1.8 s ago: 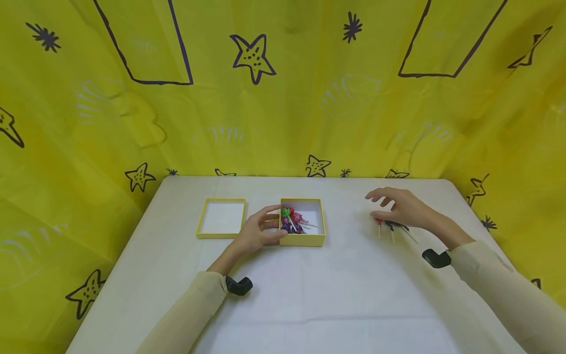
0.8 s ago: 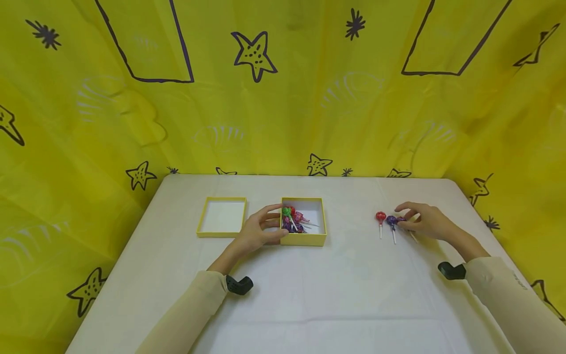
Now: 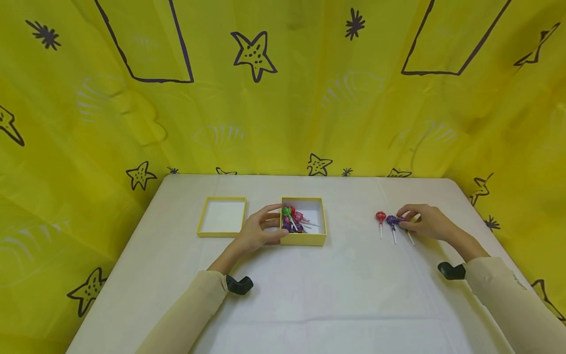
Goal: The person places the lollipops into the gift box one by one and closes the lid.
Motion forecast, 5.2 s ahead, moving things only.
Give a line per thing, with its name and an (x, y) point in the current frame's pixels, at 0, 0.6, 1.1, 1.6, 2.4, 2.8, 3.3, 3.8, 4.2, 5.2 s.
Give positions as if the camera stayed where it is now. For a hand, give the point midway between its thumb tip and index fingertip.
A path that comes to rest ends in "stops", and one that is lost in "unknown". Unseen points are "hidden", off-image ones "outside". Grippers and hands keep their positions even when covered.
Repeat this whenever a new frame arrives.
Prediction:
purple lollipop: (402, 220) (401, 218) (389, 201) (364, 188) (324, 191) (307, 203) (296, 214) (289, 225) (288, 226) hidden
right hand: (403, 223) (404, 221) (393, 205) (366, 191) (329, 194) (310, 206) (298, 218) (290, 228) (289, 230) (296, 225)

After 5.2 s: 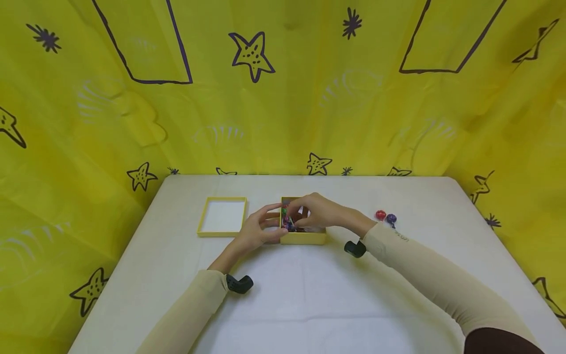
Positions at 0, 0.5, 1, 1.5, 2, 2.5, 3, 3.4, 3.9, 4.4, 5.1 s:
purple lollipop: (391, 219) (391, 219) (391, 219) (391, 219) (391, 219) (390, 219) (391, 219) (390, 219) (391, 218) (391, 208) (374, 180)
right hand: (296, 224) (313, 209) (338, 202) (367, 203) (388, 209) (392, 218) (393, 220) (393, 221) (394, 220) (395, 211) (379, 182)

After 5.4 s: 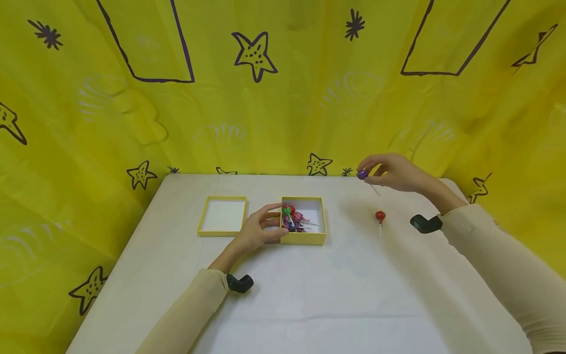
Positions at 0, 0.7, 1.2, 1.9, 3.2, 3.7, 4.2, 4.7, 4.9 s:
purple lollipop: (363, 175) (330, 179) (305, 193) (292, 215) (291, 221) stops
right hand: (367, 178) (333, 181) (308, 196) (295, 219) (292, 224) (297, 215) (305, 212) (331, 207) (346, 206)

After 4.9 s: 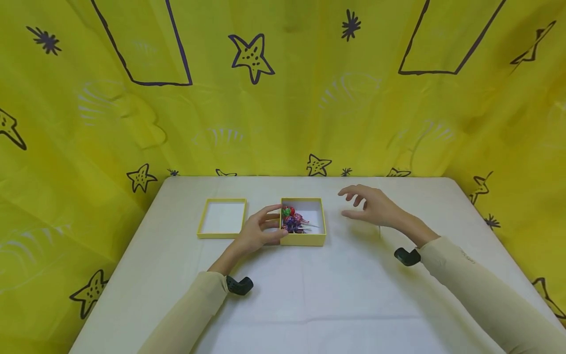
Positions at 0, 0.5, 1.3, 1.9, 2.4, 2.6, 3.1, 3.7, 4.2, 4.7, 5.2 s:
red lollipop: (380, 216) (380, 216) (381, 216) (380, 216) (378, 214) (376, 210) (372, 200) (359, 186) (348, 181) (326, 183) (302, 194)
right hand: (345, 206) (372, 208) (381, 217) (381, 218) (380, 216) (379, 213) (376, 204) (362, 191) (350, 186) (329, 187) (306, 197)

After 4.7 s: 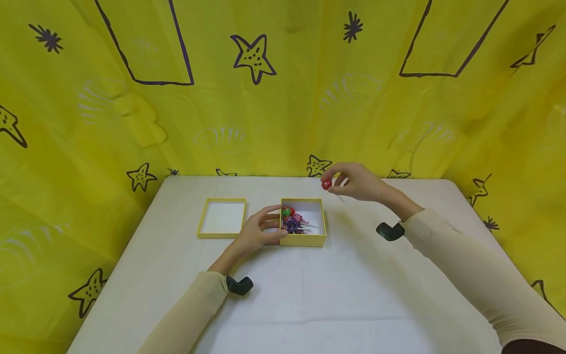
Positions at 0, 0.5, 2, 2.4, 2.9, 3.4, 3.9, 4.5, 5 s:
red lollipop: (326, 184) (303, 194) (291, 213) stops
left hand: (288, 220) (288, 220) (288, 220) (289, 220) (288, 220) (289, 219) (275, 205) (244, 200) (212, 198)
right hand: (330, 188) (306, 197) (294, 216) (295, 216) (294, 215) (296, 213) (298, 204) (286, 199) (250, 199)

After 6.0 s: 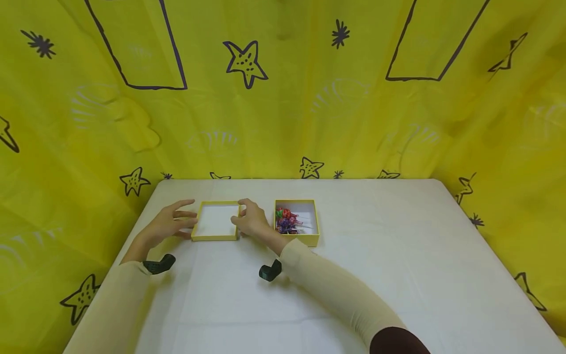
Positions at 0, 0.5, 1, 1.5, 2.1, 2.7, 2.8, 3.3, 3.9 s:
yellow gift box lid: (217, 221) (217, 220) (217, 220) (218, 212) (227, 191) (234, 187) (234, 188) (233, 182) (243, 183)
left hand: (199, 212) (200, 217) (201, 217) (202, 207) (208, 188) (216, 190) (215, 190) (214, 187) (224, 187)
right hand: (238, 210) (241, 215) (240, 215) (244, 208) (251, 186) (257, 181) (257, 182) (256, 179) (269, 180)

